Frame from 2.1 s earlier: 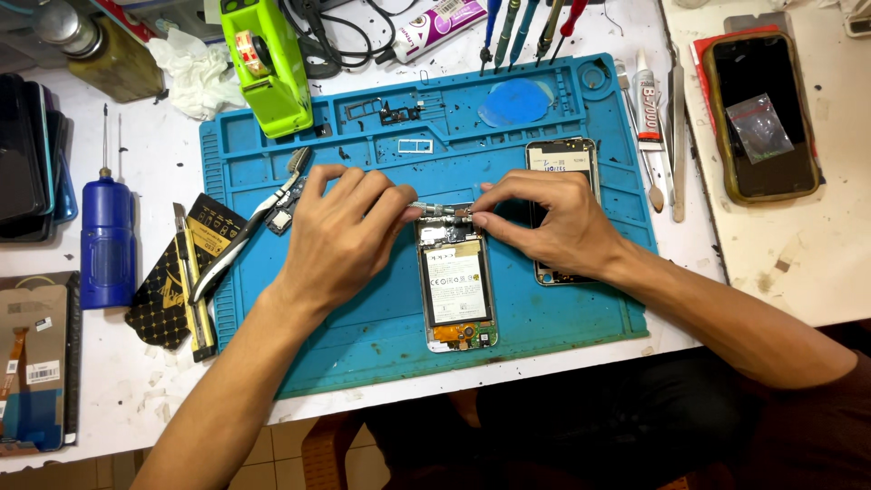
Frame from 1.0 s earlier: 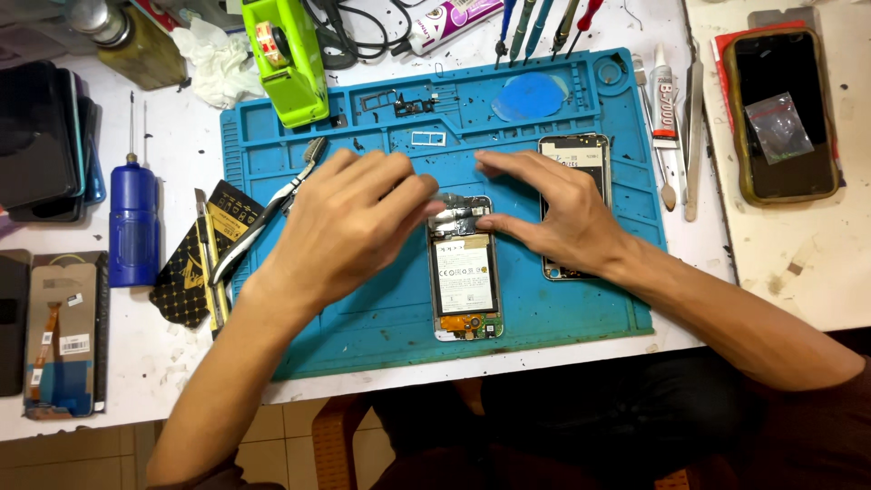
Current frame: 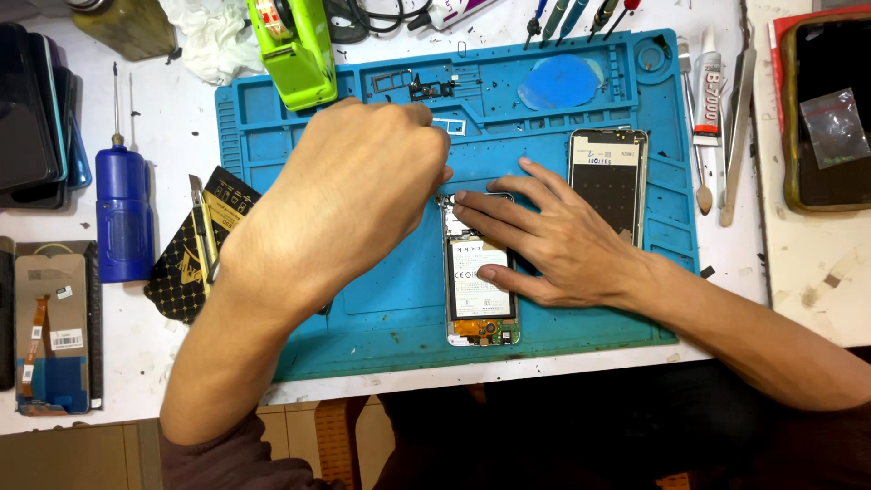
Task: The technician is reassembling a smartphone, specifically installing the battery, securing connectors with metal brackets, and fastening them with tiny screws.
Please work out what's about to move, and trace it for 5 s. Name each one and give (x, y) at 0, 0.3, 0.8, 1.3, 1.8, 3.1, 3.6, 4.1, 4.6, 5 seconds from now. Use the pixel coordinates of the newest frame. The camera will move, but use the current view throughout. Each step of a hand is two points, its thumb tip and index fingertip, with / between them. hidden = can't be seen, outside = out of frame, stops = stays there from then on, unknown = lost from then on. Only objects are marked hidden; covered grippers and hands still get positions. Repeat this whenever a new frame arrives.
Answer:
left hand: (442, 164)/(410, 179) (446, 167)/(415, 183) (440, 169)/(409, 184) (417, 177)/(417, 200) (419, 222)/(450, 193) (436, 216)/(445, 193) (413, 210)/(435, 199) (412, 213)/(441, 191) (419, 199)/(434, 210) (420, 199)/(422, 193)
right hand: (478, 274)/(455, 212) (481, 270)/(453, 218) (480, 272)/(452, 214) (479, 270)/(452, 217) (483, 269)/(465, 226) (514, 225)/(504, 213) stops

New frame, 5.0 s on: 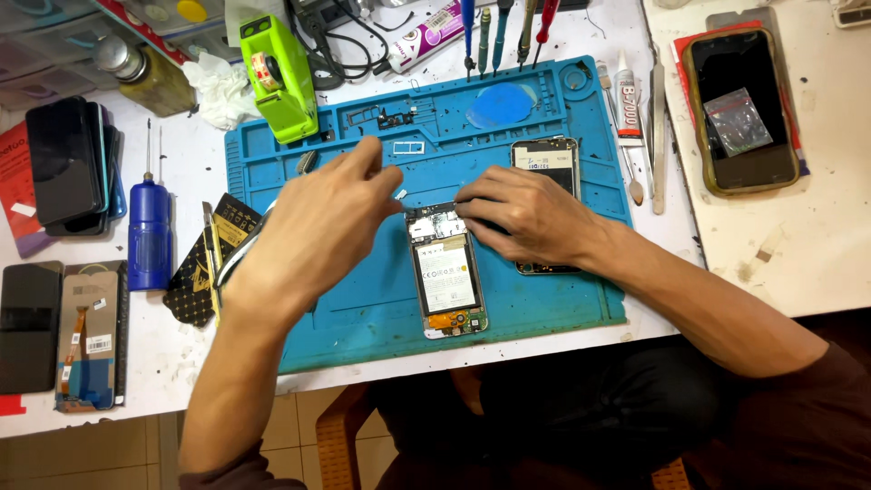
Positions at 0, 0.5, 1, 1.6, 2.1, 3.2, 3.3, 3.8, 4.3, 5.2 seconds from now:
left hand: (377, 201)/(379, 197) (418, 202)/(412, 199) (416, 200)/(409, 196) (406, 192)/(396, 192) (408, 196)/(398, 195) (414, 200)/(405, 201) (415, 195)/(406, 196) (392, 195)/(362, 198) (381, 183)/(381, 199) (390, 191)/(400, 191)
right hand: (462, 221)/(456, 210) (458, 211)/(449, 206) (458, 200)/(446, 199) (465, 184)/(456, 186) (462, 183)/(453, 184) (460, 190)/(450, 188) (461, 190)/(450, 186) (458, 210)/(456, 203) (460, 208)/(461, 207) (461, 208)/(463, 209)

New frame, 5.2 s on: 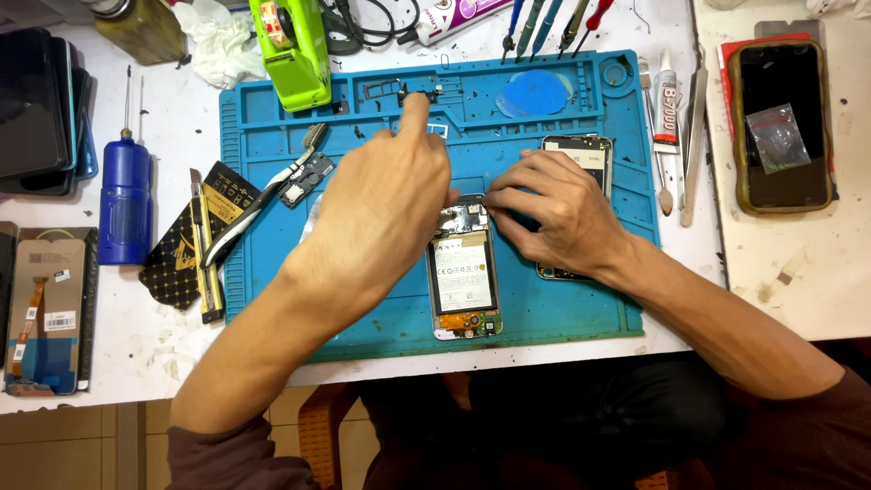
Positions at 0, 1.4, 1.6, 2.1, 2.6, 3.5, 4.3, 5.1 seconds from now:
left hand: (410, 177)/(421, 178) (425, 178)/(422, 178) (417, 178)/(417, 185) (419, 178)/(420, 185) (443, 176)/(412, 188) (405, 178)/(412, 189) (453, 190)/(437, 184) (441, 193)/(428, 192)
right hand: (485, 203)/(488, 204) (484, 204)/(489, 203) (472, 223)/(487, 202) (463, 245)/(491, 202) (463, 245)/(490, 203) (462, 244)/(491, 204) (486, 202)/(483, 183) (483, 196)/(474, 193)

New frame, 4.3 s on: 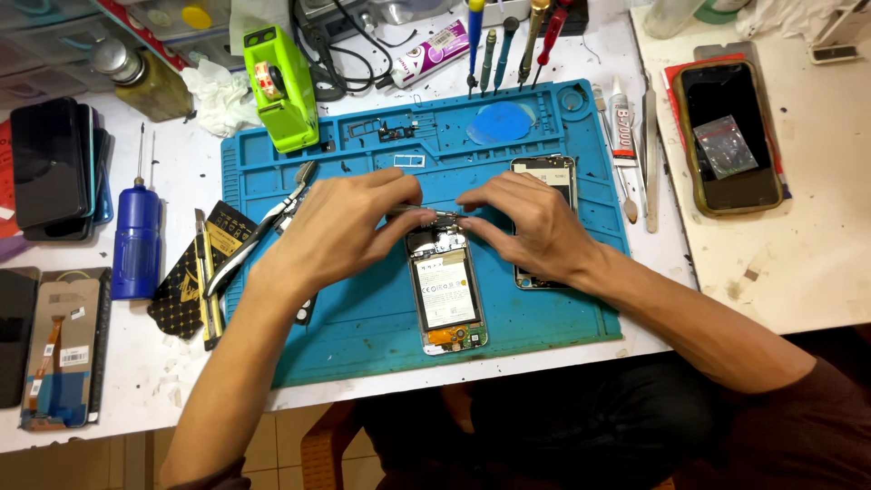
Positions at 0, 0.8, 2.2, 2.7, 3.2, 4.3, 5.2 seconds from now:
left hand: (427, 214)/(414, 210) (420, 218)/(408, 218) (420, 226)/(411, 225) (421, 227)/(410, 224) (419, 224)/(409, 224) (416, 224)/(404, 222) (411, 216)/(399, 220)

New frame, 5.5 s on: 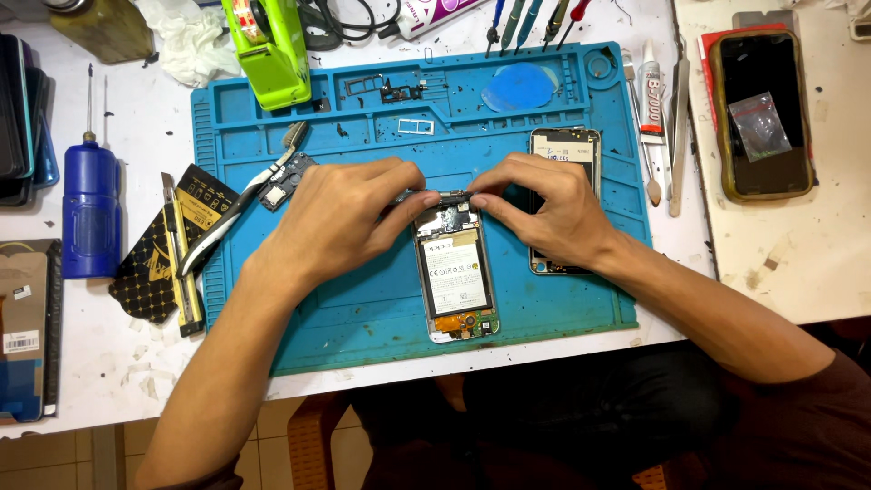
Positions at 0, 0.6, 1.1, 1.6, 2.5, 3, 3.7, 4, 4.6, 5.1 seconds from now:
left hand: (431, 194)/(416, 198) (431, 194)/(416, 197) (430, 194)/(415, 198) (437, 199)/(418, 202) (428, 196)/(384, 201) (424, 196)/(392, 199) (443, 188)/(431, 168) (419, 178)/(434, 177) (442, 180)/(432, 173) (426, 177)/(431, 175)
right hand: (476, 193)/(466, 188) (477, 192)/(473, 188) (478, 193)/(470, 188) (479, 196)/(472, 193) (479, 211)/(481, 203) (479, 210)/(484, 205) stops

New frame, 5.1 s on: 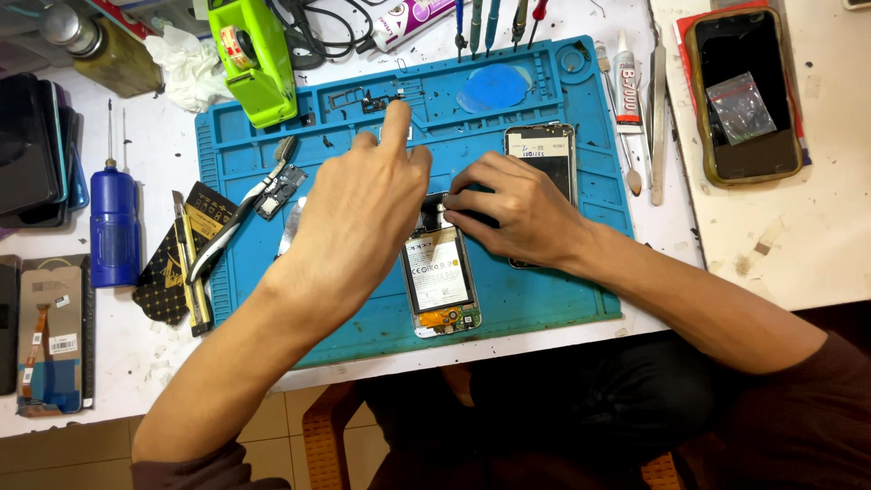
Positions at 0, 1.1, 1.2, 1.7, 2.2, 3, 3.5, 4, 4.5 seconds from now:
small silver precision screwdriver: hidden hidden hidden hidden (409, 195) (409, 190) (387, 180) stops
left hand: (391, 180)/(397, 178) (386, 174)/(393, 174) (389, 181)/(401, 173) (397, 173)/(391, 178) (404, 176)/(379, 182) (403, 176)/(374, 179) (404, 178)/(367, 176) (401, 176)/(365, 182) (409, 183)/(367, 182)
right hand: (444, 212)/(453, 206) (442, 213)/(453, 206) (443, 212)/(452, 205) (442, 211)/(450, 203) (438, 209)/(449, 195) (441, 196)/(439, 192) (443, 189)/(439, 173) (444, 191)/(443, 181) (445, 189)/(447, 185)

